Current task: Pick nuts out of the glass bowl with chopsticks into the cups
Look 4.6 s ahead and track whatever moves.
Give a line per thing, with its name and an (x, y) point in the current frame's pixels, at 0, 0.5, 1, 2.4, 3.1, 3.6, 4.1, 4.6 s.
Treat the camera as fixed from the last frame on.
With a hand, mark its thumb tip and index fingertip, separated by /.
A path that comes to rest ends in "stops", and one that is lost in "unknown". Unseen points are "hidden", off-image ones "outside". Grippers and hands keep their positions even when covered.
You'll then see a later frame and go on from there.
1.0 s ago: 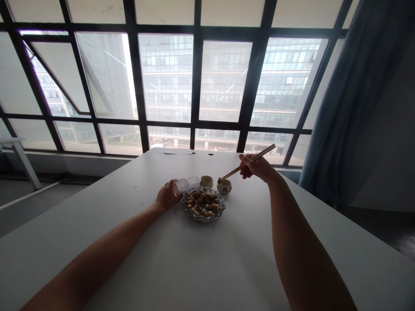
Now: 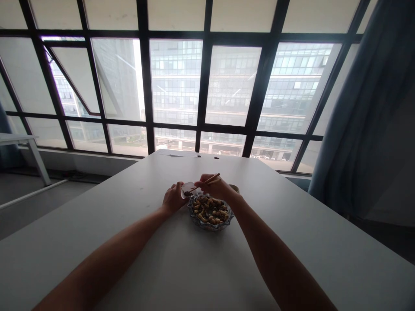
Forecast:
wooden chopsticks: (205, 183) (230, 186) (245, 202) (243, 204) (245, 203) (241, 207) stops
right hand: (194, 181)/(203, 187) (222, 173)/(224, 188) (235, 192)/(236, 208) (240, 195)/(243, 208) (244, 193)/(242, 206) (235, 196)/(235, 210) (236, 197)/(234, 208) (238, 198)/(234, 212)

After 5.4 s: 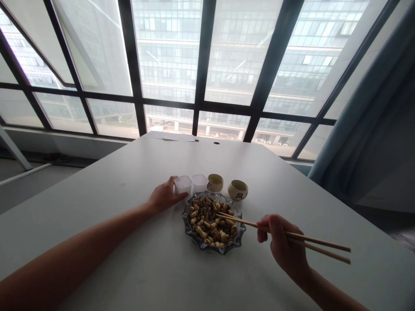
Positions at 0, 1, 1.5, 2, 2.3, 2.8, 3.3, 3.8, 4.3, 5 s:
wooden chopsticks: (283, 235) (272, 229) (271, 240) (268, 247) (266, 247) (264, 251) (268, 223) (270, 218) (275, 265) (271, 226)
right hand: (269, 215)/(257, 228) (263, 213)/(252, 225) (255, 225)/(251, 236) (249, 232)/(249, 245) (246, 235)/(246, 244) (242, 237)/(242, 246) (262, 210)/(253, 219) (271, 204)/(261, 214) (253, 261)/(245, 250) (271, 210)/(257, 219)

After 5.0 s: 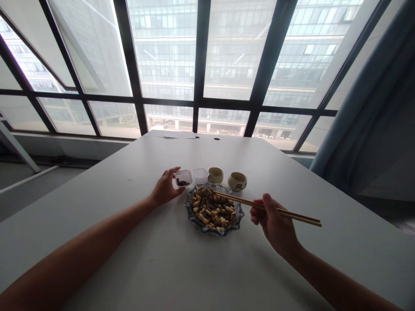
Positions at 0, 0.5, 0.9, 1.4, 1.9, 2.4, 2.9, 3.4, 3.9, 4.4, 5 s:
wooden chopsticks: (266, 208) (263, 209) (263, 206) (267, 205) (245, 191) (262, 193) (254, 207) (261, 209) (263, 209) (259, 210) (262, 207)
left hand: (184, 187)/(180, 169) (184, 184)/(178, 168) (195, 179)/(192, 164) (201, 179)/(202, 162) (200, 182)/(202, 164) (202, 180)/(199, 164) (193, 175)/(188, 166) (187, 180)/(181, 168) (188, 184)/(182, 171) stops
right hand: (265, 194)/(254, 204) (262, 196)/(252, 205) (262, 193)/(252, 203) (266, 192)/(255, 202) (231, 185)/(228, 188) (245, 185)/(240, 193) (239, 199)/(242, 210) (255, 194)/(252, 212) (249, 198)/(248, 212) (243, 200)/(245, 213) (251, 195)/(253, 214)

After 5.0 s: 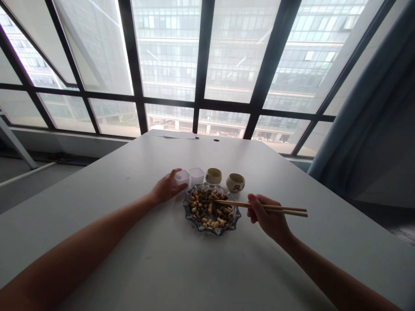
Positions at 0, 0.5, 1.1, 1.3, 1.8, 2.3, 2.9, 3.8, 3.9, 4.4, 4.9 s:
wooden chopsticks: (260, 207) (251, 215) (259, 211) (253, 214) (258, 210) (251, 205) (262, 218) (261, 201) (260, 201) (264, 201) (273, 247)
right hand: (249, 195)/(251, 214) (241, 202)/(243, 222) (247, 199)/(247, 219) (241, 203)/(243, 221) (245, 199)/(245, 213) (247, 193)/(246, 208) (245, 207)/(249, 224) (259, 188)/(257, 200) (260, 188)/(256, 200) (262, 188)/(258, 200) (249, 231)/(243, 237)

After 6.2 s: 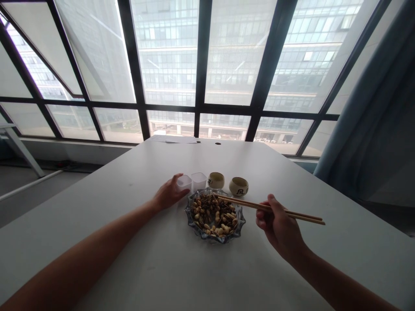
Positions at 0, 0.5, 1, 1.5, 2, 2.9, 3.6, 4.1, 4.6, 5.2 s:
wooden chopsticks: (270, 209) (271, 209) (272, 205) (221, 182) (261, 185) (259, 225) (274, 230) (277, 229) (268, 238) (262, 238)
right hand: (267, 194)/(262, 206) (268, 194)/(261, 205) (267, 189)/(261, 202) (211, 175)/(214, 188) (246, 167)/(252, 189) (240, 210)/(250, 229) (256, 215)/(254, 231) (263, 213)/(256, 229) (245, 224)/(248, 233) (242, 225)/(243, 230)

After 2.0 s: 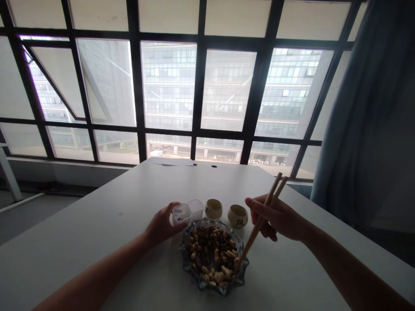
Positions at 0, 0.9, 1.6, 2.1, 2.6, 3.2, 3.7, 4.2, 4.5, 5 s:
wooden chopsticks: (261, 220) (264, 270) (282, 277) (285, 276) (276, 288) (269, 289) (266, 287) (267, 286) (271, 282) (272, 279)
right hand: (245, 201)/(252, 225) (242, 250)/(254, 275) (260, 257)/(259, 277) (267, 255)/(261, 275) (248, 268)/(253, 280) (245, 270)/(247, 276) (242, 271)/(245, 275) (244, 268)/(248, 275) (248, 264)/(252, 276) (249, 260)/(255, 273)

